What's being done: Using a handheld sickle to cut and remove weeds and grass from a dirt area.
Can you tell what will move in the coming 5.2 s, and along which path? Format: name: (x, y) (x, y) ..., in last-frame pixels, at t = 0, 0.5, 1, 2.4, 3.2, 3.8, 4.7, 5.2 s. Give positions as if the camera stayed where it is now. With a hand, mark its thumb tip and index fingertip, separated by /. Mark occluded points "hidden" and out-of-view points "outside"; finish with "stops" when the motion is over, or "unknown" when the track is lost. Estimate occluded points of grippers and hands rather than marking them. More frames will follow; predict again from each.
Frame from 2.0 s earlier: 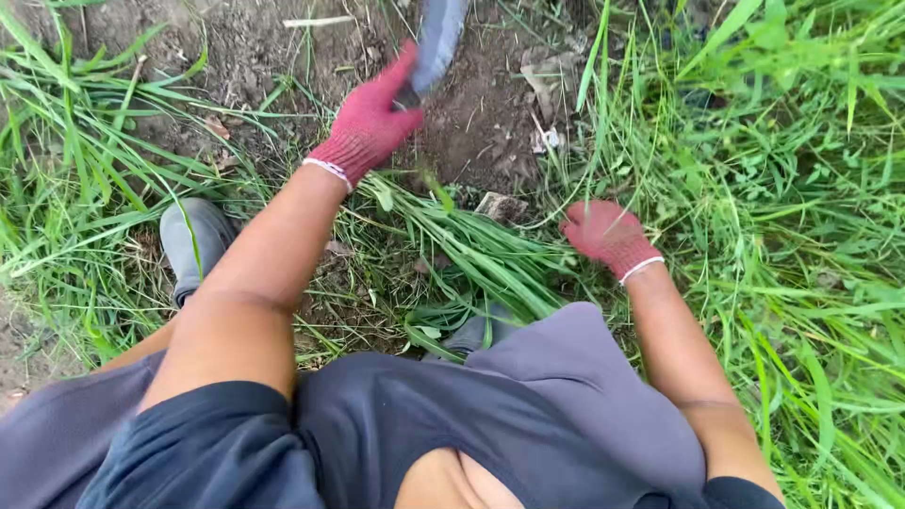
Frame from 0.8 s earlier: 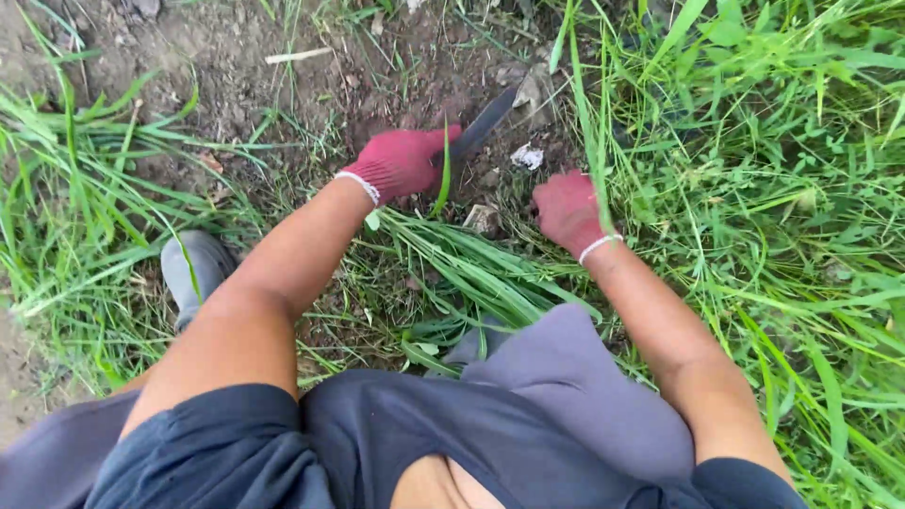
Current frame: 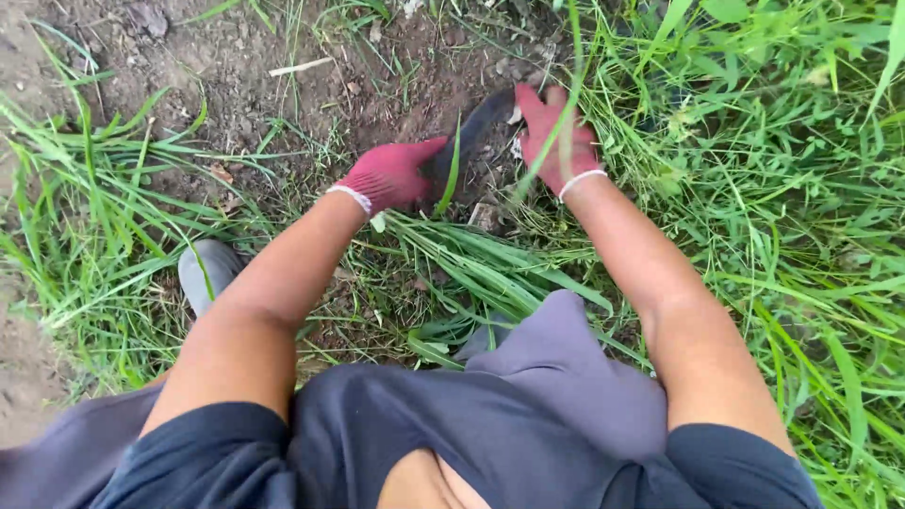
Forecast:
curved metal sickle: (474, 127) (491, 160) (488, 90) (526, 111) (463, 118) (529, 190) (473, 249) (455, 282)
flat beige cardboard scrap: (485, 216) (485, 216) (485, 216) (485, 216) (485, 216) (485, 216) (508, 259) (510, 276)
small crumpled white scrap: (518, 147) (524, 222) hidden hidden (570, 305) stops
crumpled brown scrap: (537, 85) (518, 244) (528, 205) (520, 245) (474, 281) (572, 325) hidden hidden
bundle of long cut grass: (484, 264) (484, 264) (484, 264) (484, 264) (455, 305) (531, 350) (514, 338) (450, 285)
left hand: (435, 186)/(447, 143) (451, 189)/(471, 148) (459, 171)/(473, 125) (472, 151)/(503, 102) (406, 179)/(440, 139) (482, 195)/(515, 170) (448, 246)/(483, 236) (409, 278)/(453, 272)
right hand: (524, 138)/(524, 93) (538, 247)/(531, 239) (543, 220)/(557, 213) (540, 259)/(544, 260) (469, 317)/(497, 257) (588, 333)/(597, 326) (539, 349)/(553, 320) (577, 364)/(580, 329)

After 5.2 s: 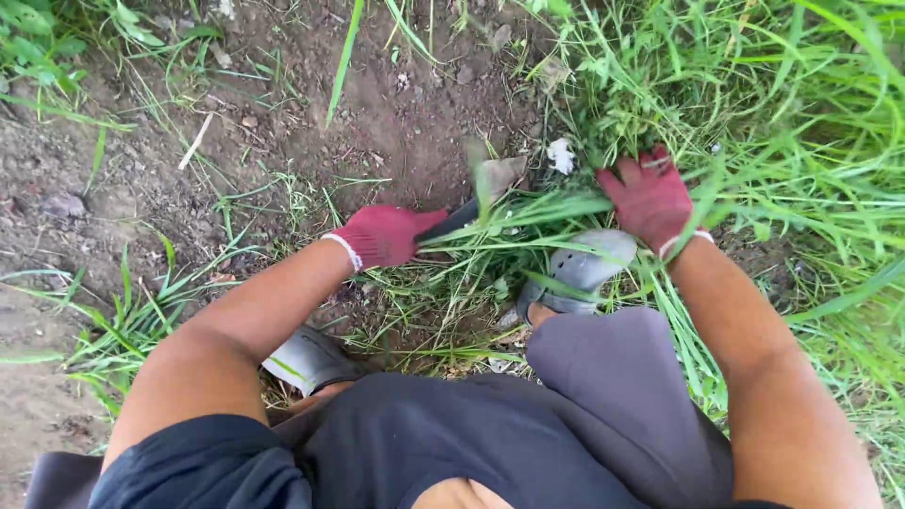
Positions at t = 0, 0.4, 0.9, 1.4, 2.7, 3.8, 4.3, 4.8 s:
curved metal sickle: (455, 219) (446, 110) (347, 117) outside outside outside outside (380, 50)
flat beige cardboard scrap: (498, 175) (479, 153) stops
left hand: (415, 246)/(448, 212) (404, 164)/(422, 112) (363, 183)/(351, 165) outside (354, 22)/outside (384, 30)/outside (391, 62)/(363, 3) (390, 122)/(359, 75)
right hand: (620, 203)/(600, 171) (626, 258)/(619, 223) (379, 22)/outside outside outside outside outside outside

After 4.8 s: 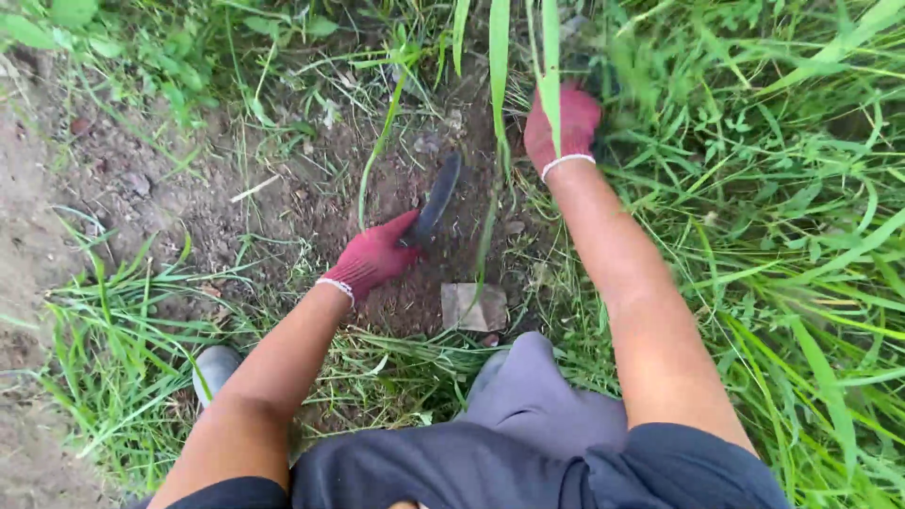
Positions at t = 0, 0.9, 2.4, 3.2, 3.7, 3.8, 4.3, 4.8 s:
curved metal sickle: (437, 201) (462, 57) (480, 104) (437, 143) (433, 152) (440, 141) (486, 92) (531, 189)
crumpled black plastic bag: (591, 78) (591, 78) (591, 78) (591, 60) (567, 68) (568, 89) (538, 270) (545, 251)
left hand: (417, 252)/(413, 208) (453, 128)/(452, 70) (444, 199)/(457, 156) (425, 205)/(418, 164) (422, 217)/(411, 172) (429, 210)/(418, 162) (469, 182)/(471, 130) (488, 221)/(508, 186)
right hand: (546, 98)/(547, 84) (549, 252)/(550, 242) (530, 253)/(550, 241) (541, 104)/(543, 97) (575, 99)/(582, 100) (573, 142)/(573, 139) (504, 346)/(503, 339) (503, 300)/(502, 292)

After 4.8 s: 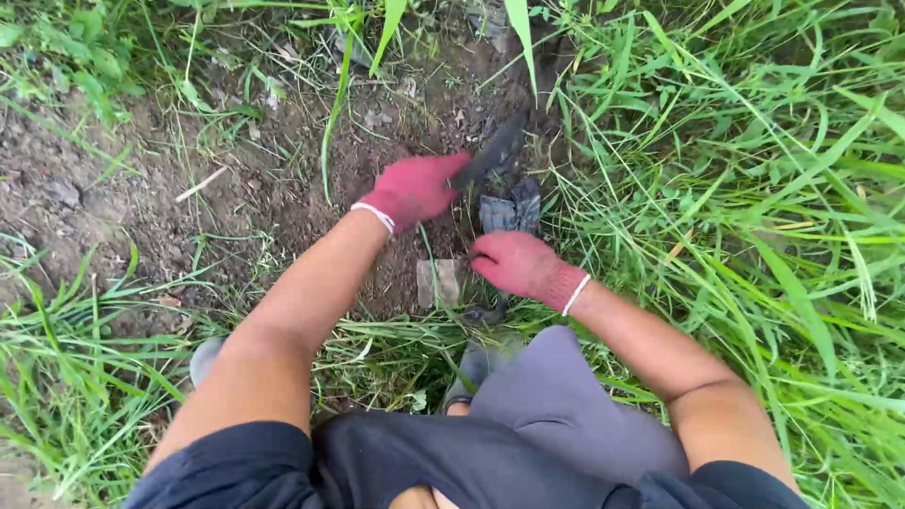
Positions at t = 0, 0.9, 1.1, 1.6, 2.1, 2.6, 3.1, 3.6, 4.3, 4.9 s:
curved metal sickle: (491, 153) (450, 167) (410, 105) (449, 185) (463, 133) (571, 67) (555, 151) (503, 100) (552, 100) (610, 150)
crumpled black plastic bag: (511, 212) (511, 212) (511, 212) (511, 212) (499, 303) (517, 267) stops
left hand: (453, 189)/(467, 152) (417, 195)/(416, 145) (407, 192)/(402, 142) (403, 232)/(420, 202) (423, 212)/(426, 162) (546, 120)/(544, 43) (502, 167)/(525, 132) (484, 168)/(477, 119) (529, 169)/(531, 115) (570, 153)/(595, 116)
right hand: (477, 265)/(475, 259) (487, 276)/(487, 268) (486, 278)/(486, 272) (502, 200)/(497, 193) (508, 262)/(506, 259) (590, 170)/(594, 172) (579, 214)/(578, 209) (590, 230)/(590, 225) (596, 211)/(596, 202) (617, 183)/(616, 185)

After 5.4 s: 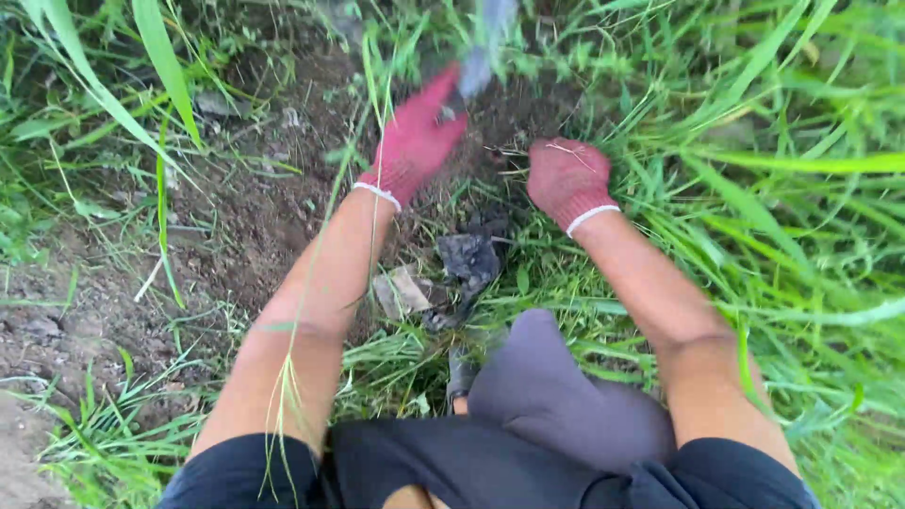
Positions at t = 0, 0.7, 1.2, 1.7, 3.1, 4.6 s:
curved metal sickle: (484, 49) (421, 93) (505, 185) (542, 132) (513, 146) (435, 134)
left hand: (475, 133)/(468, 78) (443, 183)/(432, 136) (455, 222)/(477, 185) (499, 181)/(509, 135) (473, 179)/(485, 137) (407, 206)/(423, 160)
right hand: (548, 171)/(547, 175) (556, 228)/(556, 226) (607, 265)/(603, 263) (565, 165)/(577, 157) (549, 242)/(550, 243) (513, 292)/(524, 231)

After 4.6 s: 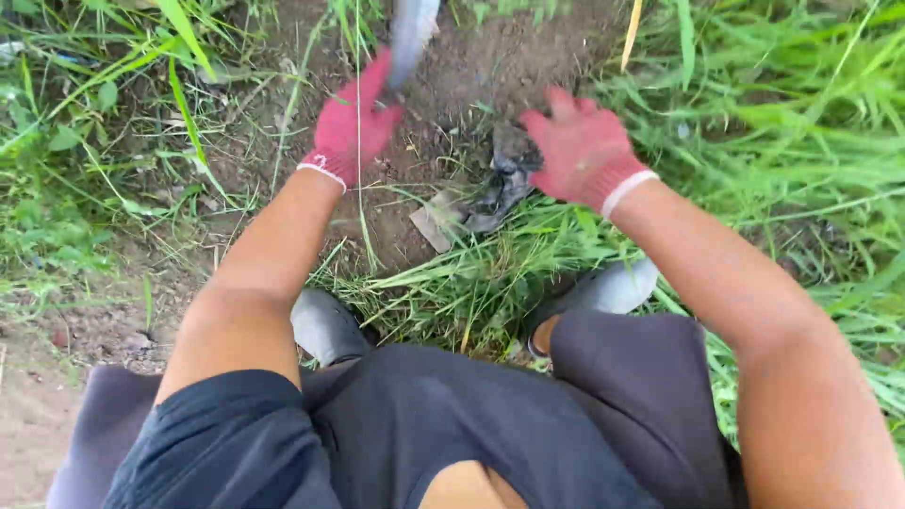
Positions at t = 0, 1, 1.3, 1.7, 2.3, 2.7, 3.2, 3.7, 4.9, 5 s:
curved metal sickle: (409, 42) (445, 69) (466, 67) (466, 54) (519, 84) (516, 109) (511, 70) (524, 128) (551, 17) (598, 133)
crumpled black plastic bag: (505, 184) (645, 245) (680, 239) stops
left hand: (404, 130)/(405, 76) (426, 137)/(435, 92) (435, 149)/(444, 102) (461, 128)/(463, 74) (475, 132)/(486, 90) (481, 170)/(484, 122) (494, 142)/(505, 92) (476, 181)/(492, 135) (545, 112)/(552, 85) (550, 148)/(567, 123)
right hand: (535, 186)/(528, 118) (666, 250)/(665, 245) (617, 191)/(622, 175) (596, 141)/(606, 137) (597, 125)/(601, 123) (564, 149)/(549, 108) (628, 171)/(619, 165) (640, 179)/(634, 178) (604, 201)/(605, 196) (605, 204)/(608, 199)

